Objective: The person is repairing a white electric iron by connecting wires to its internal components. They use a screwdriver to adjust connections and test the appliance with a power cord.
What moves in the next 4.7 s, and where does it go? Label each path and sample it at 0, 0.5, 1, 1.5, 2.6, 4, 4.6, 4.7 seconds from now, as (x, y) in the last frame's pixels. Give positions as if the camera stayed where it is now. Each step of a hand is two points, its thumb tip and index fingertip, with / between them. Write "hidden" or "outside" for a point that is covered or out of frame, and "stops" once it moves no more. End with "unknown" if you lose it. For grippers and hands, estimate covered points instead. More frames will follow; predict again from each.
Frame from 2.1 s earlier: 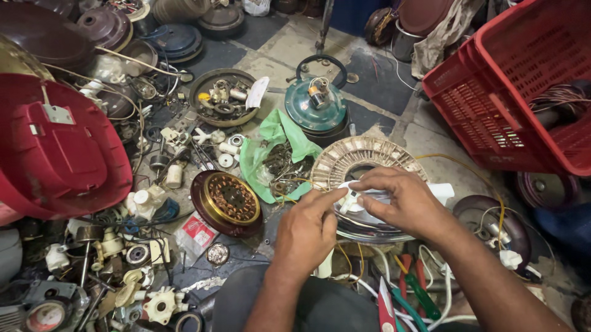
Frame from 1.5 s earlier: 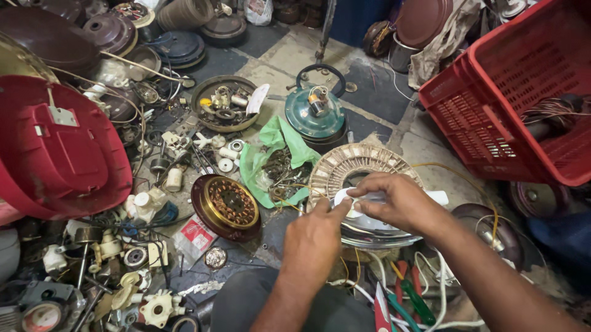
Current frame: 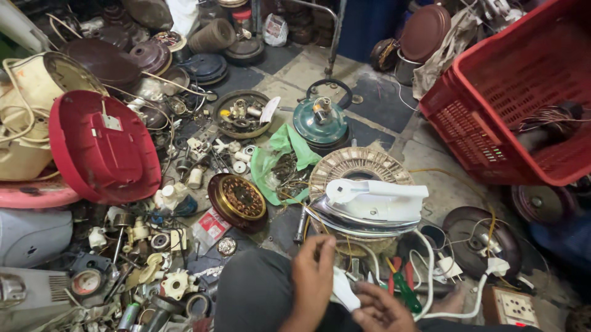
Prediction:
white electric iron: (371, 206) (371, 206) (368, 213) (366, 219) (363, 220) (368, 219) stops
small white plastic cover: (344, 290) (360, 282) (300, 198) (320, 208) (315, 203) (217, 218) (224, 219) (228, 218)
white power plug with cord: (498, 267) (498, 267) (498, 267) (498, 267) (498, 267) (495, 287) (514, 320) (511, 317)
left hand: (332, 240)/(332, 239) (354, 305)/(360, 264) (299, 213)/(289, 183) (320, 220)/(315, 201) (307, 215)/(310, 192) (212, 213)/(216, 198) (216, 211)/(222, 198) (221, 207)/(227, 196)
right hand: (356, 313)/(359, 284) (370, 289)/(369, 273) (424, 197)/(416, 195) (415, 212)/(408, 200) (407, 213)/(407, 207) (499, 297)/(488, 274) outside/(519, 320) outside/(514, 319)

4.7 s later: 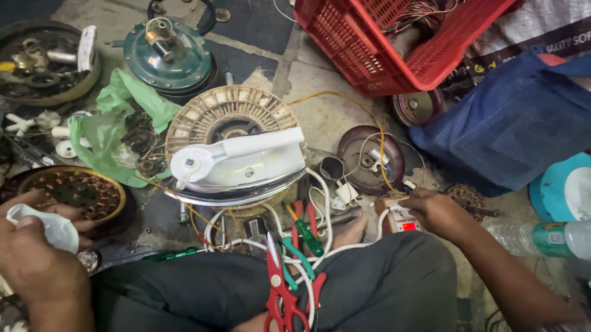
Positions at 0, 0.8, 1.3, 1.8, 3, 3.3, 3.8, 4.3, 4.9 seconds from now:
white power plug with cord: (397, 205) (397, 216) (396, 229) stops
left hand: (26, 215)/(39, 194) (196, 193)/(167, 157) (201, 184)/(191, 161) (191, 178)/(186, 154) (196, 191)/(184, 189) (194, 191)/(184, 189) (177, 178)/(170, 174) (172, 172)/(164, 166) (189, 146)/(191, 137)
right hand: (410, 213)/(400, 204) (287, 133)/(280, 119) (241, 121)/(229, 112) (239, 123)/(228, 113) (236, 123)/(223, 112) stops

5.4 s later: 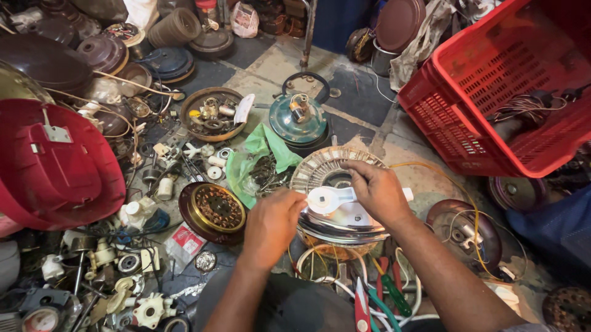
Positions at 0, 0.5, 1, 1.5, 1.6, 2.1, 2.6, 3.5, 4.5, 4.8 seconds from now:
left hand: (304, 205)/(302, 200) (324, 220)/(316, 221) (317, 217)/(310, 217) (313, 215)/(306, 215) (312, 214)/(305, 214) (311, 214)/(304, 213) (308, 212)/(302, 206) (314, 218)/(307, 216) (304, 208)/(301, 199) (304, 207)/(301, 199)

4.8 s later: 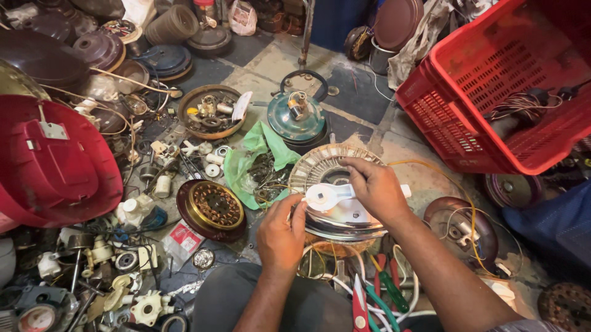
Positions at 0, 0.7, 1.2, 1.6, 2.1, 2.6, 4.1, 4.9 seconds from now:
white power plug with cord: (503, 292) (503, 292) (503, 292) (503, 292) (503, 292) (503, 292) (495, 293) (510, 277)
left hand: (302, 204)/(299, 197) (307, 209)/(294, 196) (303, 206)/(297, 197) (308, 181)/(306, 177) (312, 182)/(318, 175) (321, 221)/(317, 219) (325, 220)/(313, 202) (320, 219)/(309, 205)
right hand: (350, 170)/(343, 162) (351, 170)/(343, 161) (350, 170)/(342, 160) (349, 171)/(342, 162) (350, 170)/(343, 160) (351, 171)/(344, 160) (492, 308)/(492, 278) (502, 291)/(512, 267)

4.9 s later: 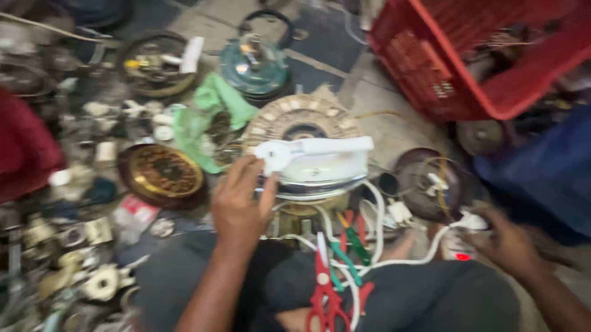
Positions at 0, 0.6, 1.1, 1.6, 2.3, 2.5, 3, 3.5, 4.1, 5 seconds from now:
white power plug with cord: (472, 221) (443, 210) stops
yellow-handled screwdriver: hidden outside (356, 316) (349, 283) (288, 169) (285, 173) (281, 169) (283, 170) (284, 170) (284, 176)
red-handled scissors: (324, 281) (324, 281) (324, 281) (290, 273) (284, 267) stops
left hand: (273, 177)/(260, 162) (261, 175)/(259, 161) (266, 174)/(262, 151) (266, 163)/(265, 145) (266, 160)/(271, 146) (266, 159)/(269, 145) (264, 157)/(268, 143) (265, 156)/(268, 142) (262, 156)/(259, 145) (263, 151)/(255, 148)
right hand: (463, 234)/(475, 211) (345, 249)/(347, 228) (338, 292)/(336, 284) (369, 283)/(351, 274) (312, 191)/(297, 167) (302, 195)/(291, 170) (301, 205)/(290, 169) (301, 207)/(290, 173) (294, 180)/(285, 157) (290, 183)/(286, 160)

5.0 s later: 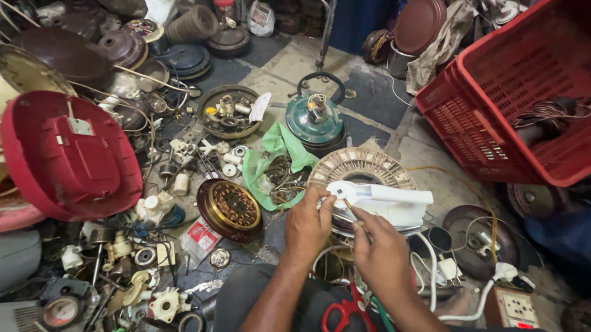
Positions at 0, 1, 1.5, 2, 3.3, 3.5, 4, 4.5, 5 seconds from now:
yellow-handled screwdriver: (359, 221) (348, 225) (365, 225) (360, 214) (356, 232) (356, 232) (355, 249) (351, 233) (354, 235)
left hand: (331, 196)/(324, 193) (330, 200)/(323, 194) (330, 198)/(322, 191) (331, 200)/(323, 193) (338, 219)/(329, 208) (337, 217)/(328, 208) (335, 214)/(326, 206) (335, 217)/(327, 210) (337, 219)/(329, 210)
right hand: (358, 228)/(355, 206) (348, 234)/(346, 214) (361, 234)/(363, 212) (360, 224)/(358, 206) (356, 240)/(353, 230) (355, 243)/(355, 231) (347, 247)/(350, 230) (348, 239)/(349, 232) (347, 238)/(346, 240)

